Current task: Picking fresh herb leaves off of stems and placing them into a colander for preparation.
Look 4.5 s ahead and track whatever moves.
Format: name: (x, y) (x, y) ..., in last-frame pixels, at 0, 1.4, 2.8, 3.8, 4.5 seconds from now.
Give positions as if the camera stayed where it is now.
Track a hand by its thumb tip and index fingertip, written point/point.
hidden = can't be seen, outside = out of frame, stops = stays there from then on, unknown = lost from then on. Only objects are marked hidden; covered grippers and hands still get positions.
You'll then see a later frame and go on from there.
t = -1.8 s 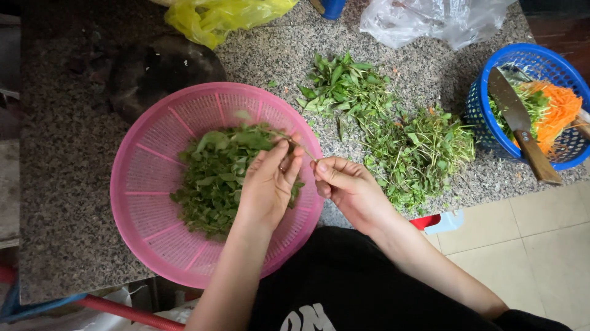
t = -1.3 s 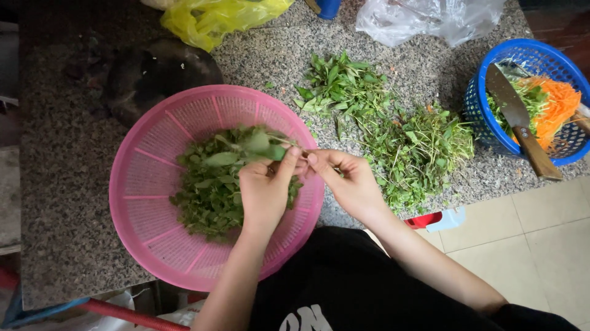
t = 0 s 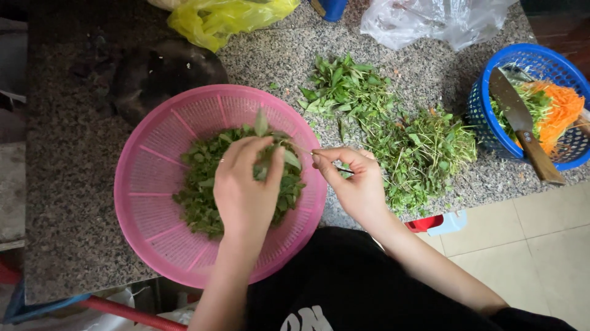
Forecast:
green herb sprig: (288, 147) (275, 151) (294, 153) (302, 155) (450, 125)
left hand: (271, 146)/(268, 142) (252, 150)/(255, 151) (263, 158)/(264, 159) (266, 168)/(267, 161) (250, 169)/(239, 138)
right hand: (319, 161)/(314, 158) (306, 170)/(302, 170) (326, 157)/(322, 157) (336, 158)/(334, 159) (451, 131)/(448, 126)

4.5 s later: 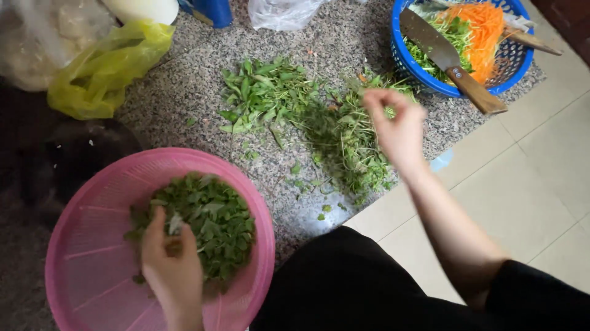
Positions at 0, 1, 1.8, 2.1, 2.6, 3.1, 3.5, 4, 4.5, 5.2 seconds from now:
green herb sprig: hidden hidden (248, 166) (217, 186) (199, 201) (203, 190) (199, 197) (210, 198) (197, 200) (202, 212)
left hand: (186, 234)/(160, 210) (261, 219)/(247, 201) (251, 173)/(237, 165) (216, 193)/(212, 190) (195, 217)/(195, 214) (171, 230)/(152, 222) (212, 213)/(213, 206) (213, 216)/(213, 214) (159, 226)/(156, 221) (167, 221)/(171, 213)
right hand: (365, 106)/(361, 101) (303, 127)/(307, 128) (286, 179)/(284, 175) (258, 191)/(255, 189) (233, 207)/(231, 204) (235, 202)/(236, 196) (234, 206)/(233, 201) (229, 211)/(229, 208) (237, 198)/(236, 192) (236, 216)/(233, 209)

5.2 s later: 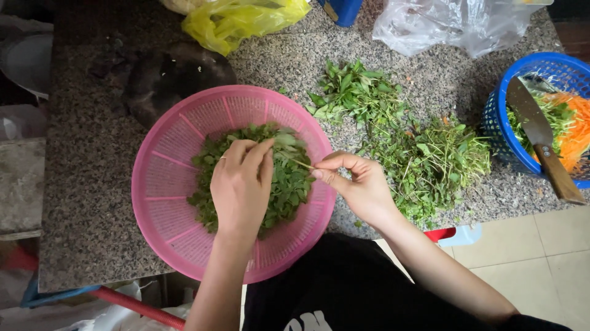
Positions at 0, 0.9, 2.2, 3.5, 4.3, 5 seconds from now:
green herb sprig: (291, 156) (293, 156) (306, 156) (295, 174) (302, 162) (287, 158)
left hand: (266, 148)/(270, 144) (275, 153)/(276, 150) (296, 160)/(299, 162) (282, 174)/(284, 173) (276, 162)/(280, 151) (277, 160)/(278, 157)
right hand: (314, 174)/(314, 168) (321, 178)/(315, 169) (311, 171)/(309, 171) (309, 169)/(305, 168) (316, 162)/(310, 166) (311, 168)/(306, 170)

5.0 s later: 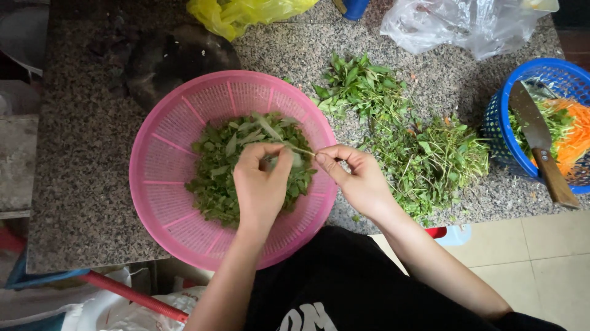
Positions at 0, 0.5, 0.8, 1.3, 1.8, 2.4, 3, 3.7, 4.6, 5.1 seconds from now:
green herb sprig: (295, 149) (300, 148) (314, 145) (312, 150) (470, 151) hidden hidden hidden hidden hidden
green herb sprig: hidden hidden hidden hidden hidden hidden hidden (382, 111) (383, 130) (349, 145)
left hand: (285, 149)/(286, 147) (271, 148)/(271, 133) (301, 157)/(298, 144) (293, 151)/(291, 143) (265, 152)/(263, 135) (262, 178)/(254, 162) (295, 178)/(282, 149) (330, 144)/(327, 131) (365, 125)/(363, 123) (334, 122)/(336, 123)
right hand: (319, 160)/(314, 161) (324, 156)/(319, 159) (331, 151)/(326, 155) (331, 161)/(326, 159) (456, 142)/(458, 137) (390, 98)/(392, 101) (399, 89)/(398, 93) (415, 115)/(417, 110) (426, 137)/(424, 137) (418, 130)/(422, 126)

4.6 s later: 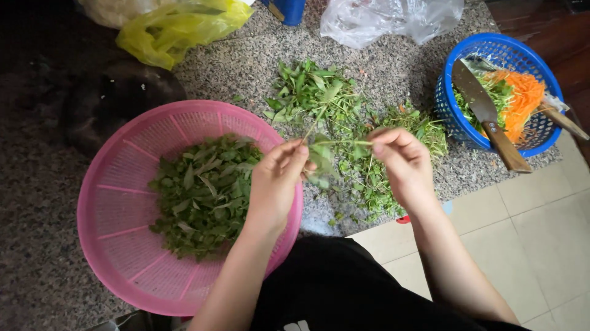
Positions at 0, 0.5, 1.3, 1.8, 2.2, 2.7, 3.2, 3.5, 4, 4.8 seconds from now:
green herb sprig: (327, 147) (297, 168) (294, 183) (287, 182) (281, 164) (268, 175) (275, 181) (276, 173) (275, 155) (280, 157)
left hand: (308, 147)/(308, 143) (276, 150)/(281, 147) (300, 177)/(296, 172) (279, 181)/(281, 173) (225, 165)/(227, 151) (256, 161)/(257, 159) (203, 153)/(208, 148) (188, 178)/(178, 157) (266, 177)/(264, 174) (253, 181)/(247, 154)
right hand: (369, 148)/(367, 147) (364, 138)/(368, 133) (297, 165)/(295, 171) (291, 170)/(288, 175) (285, 171)/(285, 174) (275, 189)/(274, 191) (277, 177)/(274, 182) (296, 150)/(285, 155) (304, 140)/(294, 139) (309, 136)/(298, 136)

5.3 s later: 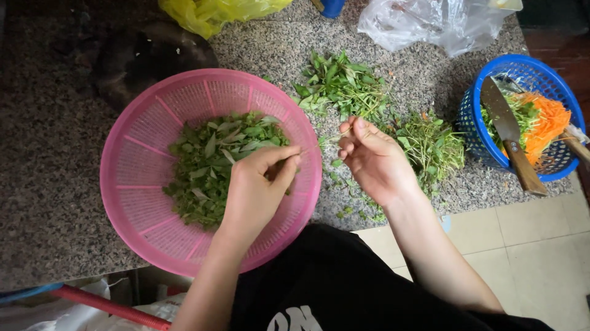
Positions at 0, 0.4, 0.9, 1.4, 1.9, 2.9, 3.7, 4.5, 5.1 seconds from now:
green herb sprig: (337, 137) (367, 118) (441, 110) hidden hidden hidden hidden hidden hidden
green herb sprig: hidden hidden hidden hidden (344, 126) (296, 152) (303, 167) (301, 162) (305, 157)
left hand: (299, 164)/(302, 154) (285, 147)/(289, 142) (254, 153)/(239, 136) (256, 162)/(247, 143) (274, 159)/(274, 153) (251, 135)/(255, 130) (282, 159)/(282, 161) (263, 153)/(264, 156) (279, 161)/(271, 139)
right hand: (361, 118)/(350, 117) (356, 126)/(348, 129) (437, 116)/(439, 116) (341, 158)/(344, 156) (360, 141)/(360, 143) (326, 167)/(330, 164) (327, 166)/(330, 166) (326, 164)/(329, 164) (332, 160)/(334, 159)

